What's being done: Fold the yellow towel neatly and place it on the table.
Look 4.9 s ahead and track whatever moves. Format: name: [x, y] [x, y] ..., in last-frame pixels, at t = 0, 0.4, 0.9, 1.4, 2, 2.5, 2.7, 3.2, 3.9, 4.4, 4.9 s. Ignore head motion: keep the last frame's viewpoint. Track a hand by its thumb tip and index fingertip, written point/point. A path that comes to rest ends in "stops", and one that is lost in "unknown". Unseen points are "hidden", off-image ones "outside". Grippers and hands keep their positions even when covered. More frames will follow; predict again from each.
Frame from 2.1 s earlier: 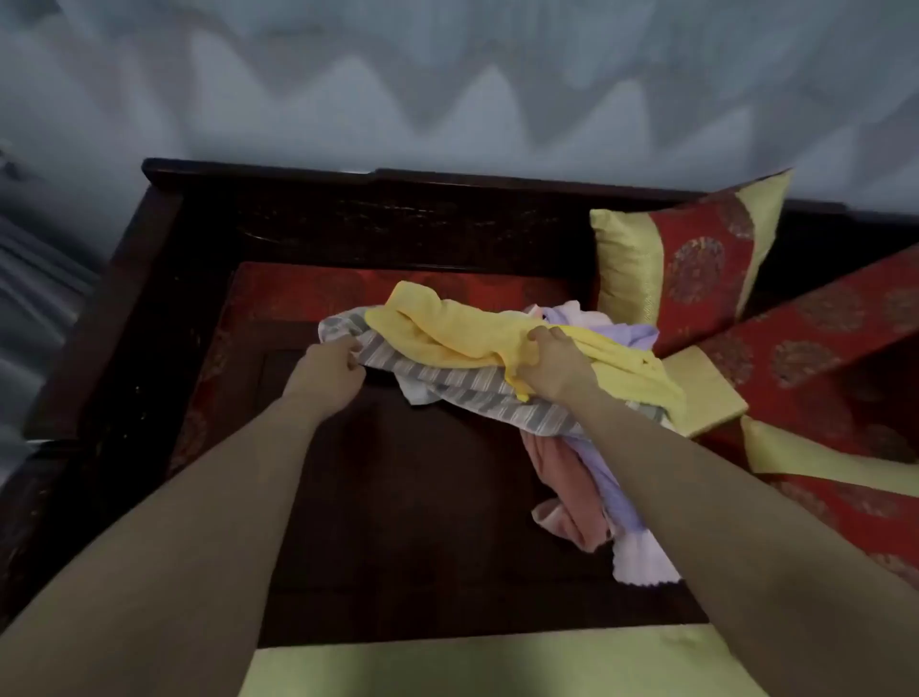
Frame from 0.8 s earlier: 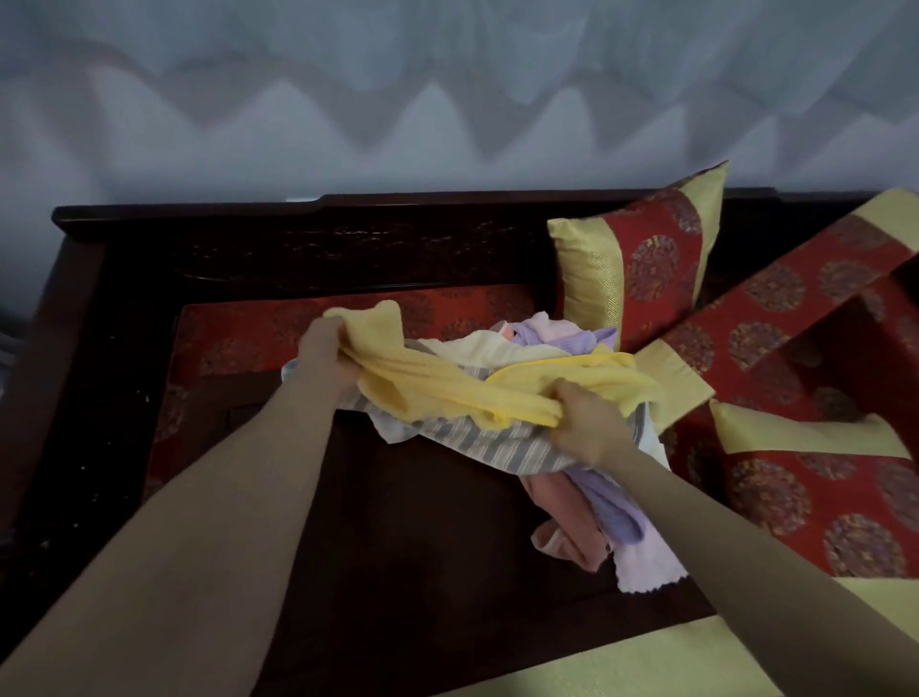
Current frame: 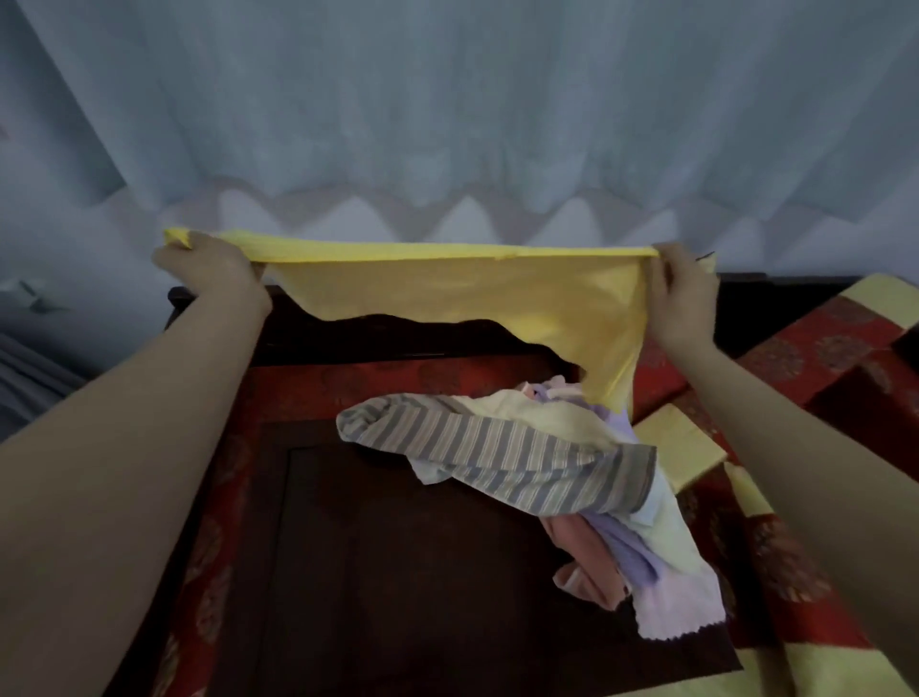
yellow towel: [459, 285] [431, 463] [439, 469] [429, 467] [428, 465] [446, 466] [448, 474] [441, 471] [401, 507] [396, 524] [386, 532]
left hand: [189, 233]/[198, 232] [267, 469]/[265, 454] [253, 512]/[253, 510] [263, 473]/[258, 493] [314, 390]/[320, 386] [443, 446]/[448, 464] [447, 460]/[454, 460] [444, 466]/[450, 455] [373, 592]/[350, 592] [333, 664]/[317, 669] [374, 664]/[339, 683]
right hand: [658, 258]/[647, 263] [528, 591]/[505, 567] [547, 583]/[575, 590] [572, 574]/[557, 578] [550, 449]/[558, 437] [481, 470]/[475, 442] [472, 467]/[469, 427] [455, 465]/[463, 465] [438, 588]/[439, 542] [453, 553]/[428, 541] [326, 496]/[321, 494]

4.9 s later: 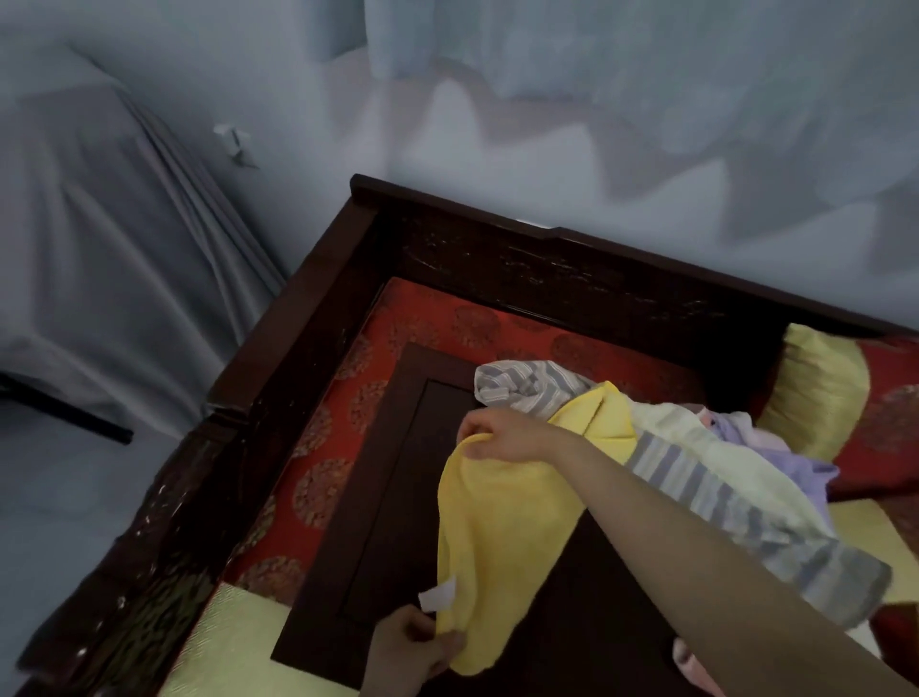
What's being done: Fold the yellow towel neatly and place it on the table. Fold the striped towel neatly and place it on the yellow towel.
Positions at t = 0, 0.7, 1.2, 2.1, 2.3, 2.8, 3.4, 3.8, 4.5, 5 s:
yellow towel: [517, 517] [518, 524] [477, 460] [696, 172] [671, 243] [514, 605] [506, 570] [475, 586] [465, 542] [465, 542]
grey striped towel: [682, 486] [682, 486] [682, 486] [682, 486] [682, 486] [682, 486] [682, 486] [682, 486] [652, 468] [697, 469]
left hand: [471, 651]/[429, 648] [467, 649]/[451, 593] [389, 475]/[363, 492] outside [511, 132]/[494, 109] [360, 651]/[351, 605] [438, 482]/[429, 480] [412, 508]/[408, 495] [608, 469]/[591, 475] [634, 433]/[638, 431]
right hand: [466, 451]/[458, 445] [458, 475]/[426, 458] [500, 376]/[510, 372] outside outside [652, 657]/[659, 660] [636, 542]/[636, 544] [561, 560]/[581, 545] [674, 451]/[678, 441] [715, 432]/[715, 461]

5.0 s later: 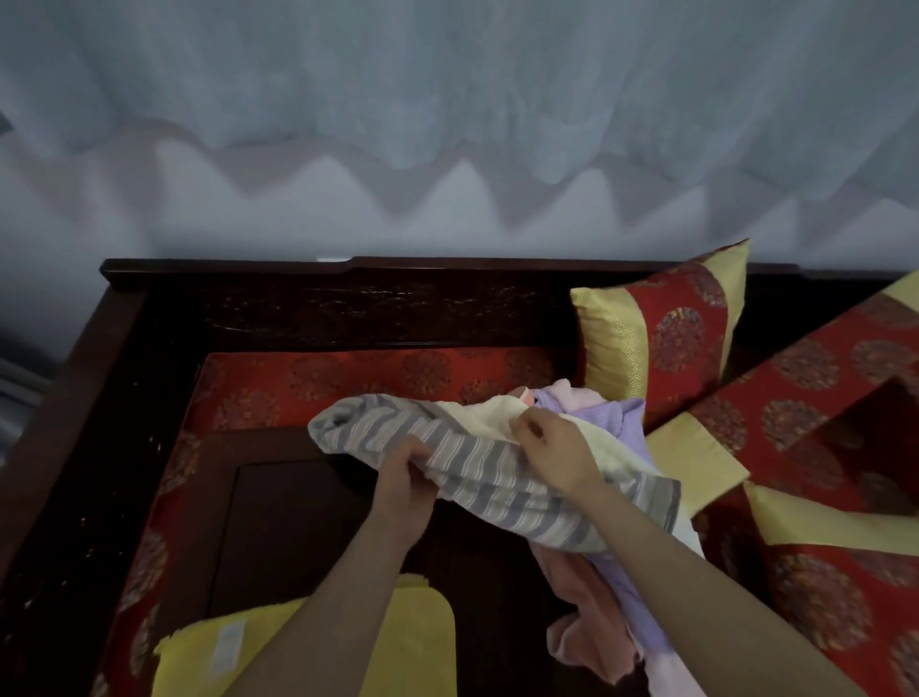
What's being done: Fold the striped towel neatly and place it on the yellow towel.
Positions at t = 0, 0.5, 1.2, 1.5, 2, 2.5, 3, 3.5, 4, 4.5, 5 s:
grey striped towel: [485, 471] [381, 374] [270, 248] [261, 517] [301, 631] [328, 592] [329, 583] [326, 596] [330, 594] [269, 562] [154, 281]
left hand: [434, 453]/[431, 452] [313, 316]/[383, 253] outside [54, 528]/[119, 462] [140, 689]/[161, 670] [220, 488]/[217, 461] [225, 482]/[219, 477] [225, 496]/[221, 506] [239, 501]/[235, 478] [192, 394]/[191, 410] outside
right hand: [514, 419]/[524, 445] [471, 273]/[423, 305] [534, 132]/[538, 110] [488, 450]/[499, 416] [464, 645]/[465, 617] [426, 442]/[420, 419] [425, 434]/[424, 430] [457, 480]/[456, 478] [432, 466]/[442, 457] [433, 434]/[452, 437] [456, 235]/[438, 224]

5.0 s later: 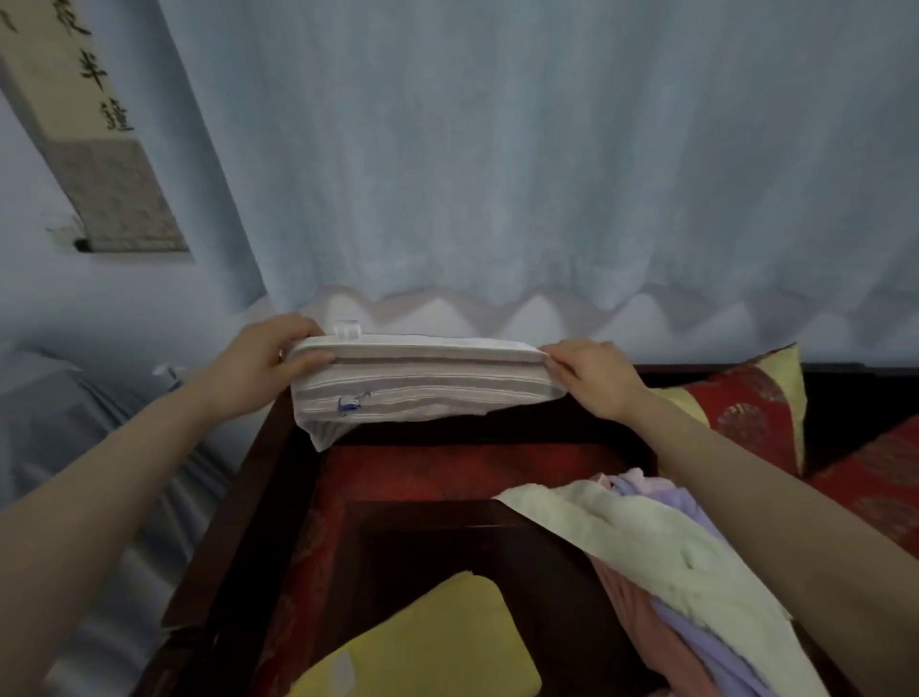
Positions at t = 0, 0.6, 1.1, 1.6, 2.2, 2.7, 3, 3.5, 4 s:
grey striped towel: [428, 381] [395, 520] [430, 555] [431, 646] [438, 665] [438, 667] [427, 649] [391, 685] [415, 658]
left hand: [332, 356]/[339, 354] [282, 419]/[289, 416] [286, 501]/[307, 491] [321, 646]/[339, 638] outside [361, 626]/[335, 634] [326, 632]/[310, 641] [290, 669]/[272, 683] [311, 581]/[288, 577]
right hand: [550, 354]/[536, 347] [528, 395]/[531, 401] [534, 428]/[546, 435] [532, 595]/[538, 595] [539, 694]/[561, 694] [520, 629]/[530, 631] [522, 599]/[530, 598] [477, 611]/[493, 613] [562, 571]/[569, 554]

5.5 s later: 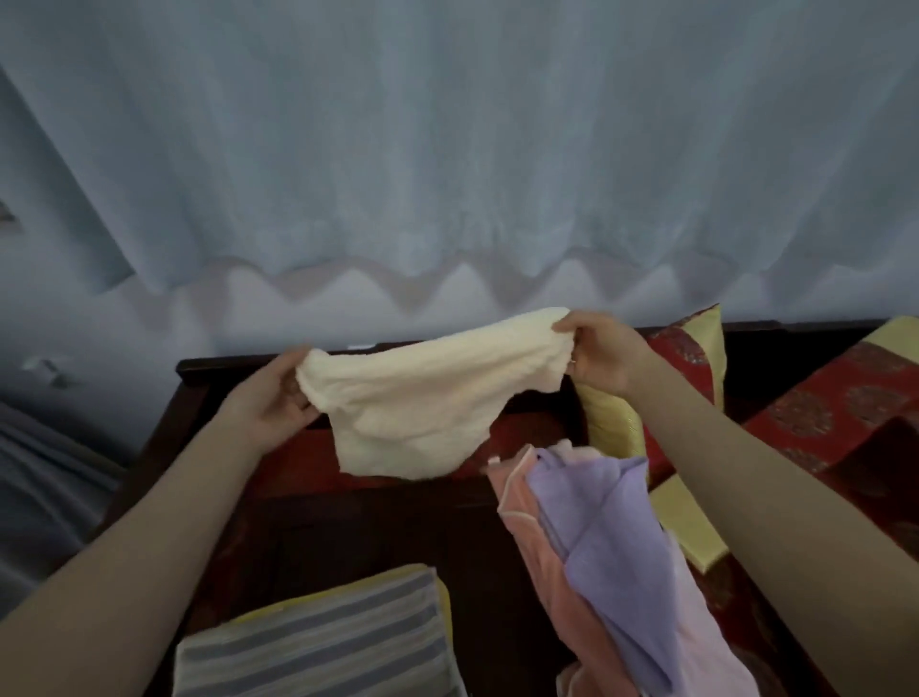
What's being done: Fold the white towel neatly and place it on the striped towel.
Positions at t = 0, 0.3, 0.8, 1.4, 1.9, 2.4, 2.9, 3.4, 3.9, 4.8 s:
cream white towel: [431, 395] [384, 443] [333, 461] [329, 451] [299, 540] [353, 695] [368, 666] [353, 651] [362, 668] [324, 445]
left hand: [310, 350]/[322, 354] [250, 338]/[265, 341] [216, 321]/[226, 325] [194, 349]/[184, 328] [53, 590]/[102, 520] outside [314, 563]/[304, 545] [290, 551]/[289, 544] [299, 563]/[295, 563] [177, 402]/[198, 392]
right hand: [552, 330]/[545, 325] [472, 402]/[481, 419] [455, 421]/[450, 426] [473, 371]/[475, 365] [496, 565]/[481, 567] outside [456, 552]/[465, 529] [453, 547]/[458, 557] [473, 561]/[479, 544] [479, 342]/[473, 345]

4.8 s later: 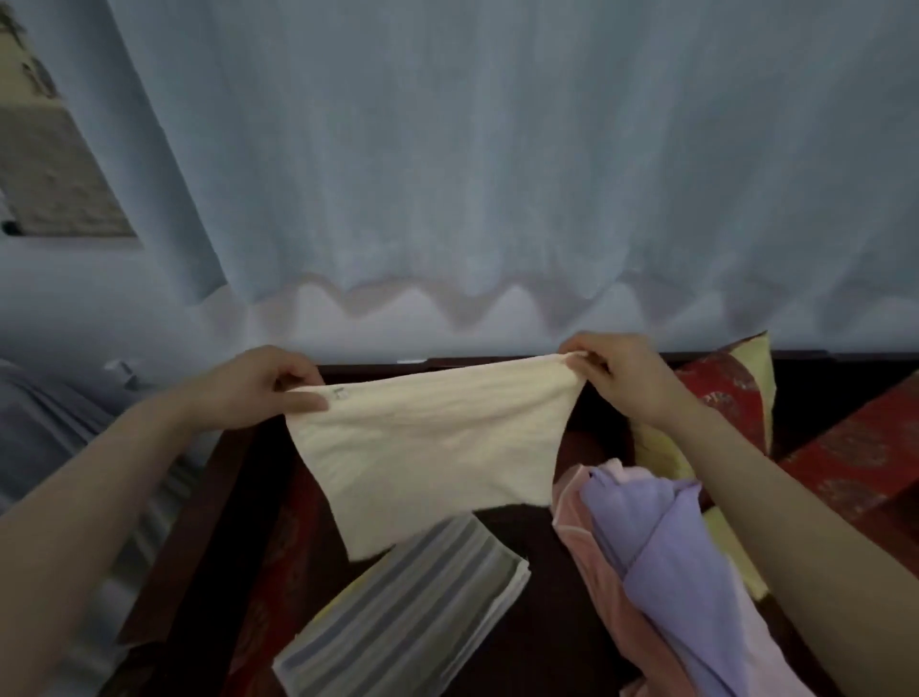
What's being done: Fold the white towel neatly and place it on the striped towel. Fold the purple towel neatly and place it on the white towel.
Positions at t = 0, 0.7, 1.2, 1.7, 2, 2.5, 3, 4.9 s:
cream white towel: [434, 446] [407, 548] [424, 605] [425, 631] [425, 623] [409, 639] [418, 624] [418, 624]
purple ribbed towel: [672, 568] [672, 568] [672, 568] [672, 568] [672, 568] [672, 568] [674, 543] [593, 514]
left hand: [331, 399]/[331, 393] [278, 454]/[285, 472] outside [342, 585]/[313, 604] [332, 613]/[310, 611] [310, 634]/[282, 649] [404, 571]/[386, 543] [539, 445]/[551, 455]
right hand: [572, 358]/[563, 361] [507, 397]/[499, 399] [550, 617]/[536, 611] [483, 539]/[498, 532] [504, 523]/[510, 513] [468, 534]/[483, 518] [596, 506]/[599, 504] [711, 385]/[696, 396]

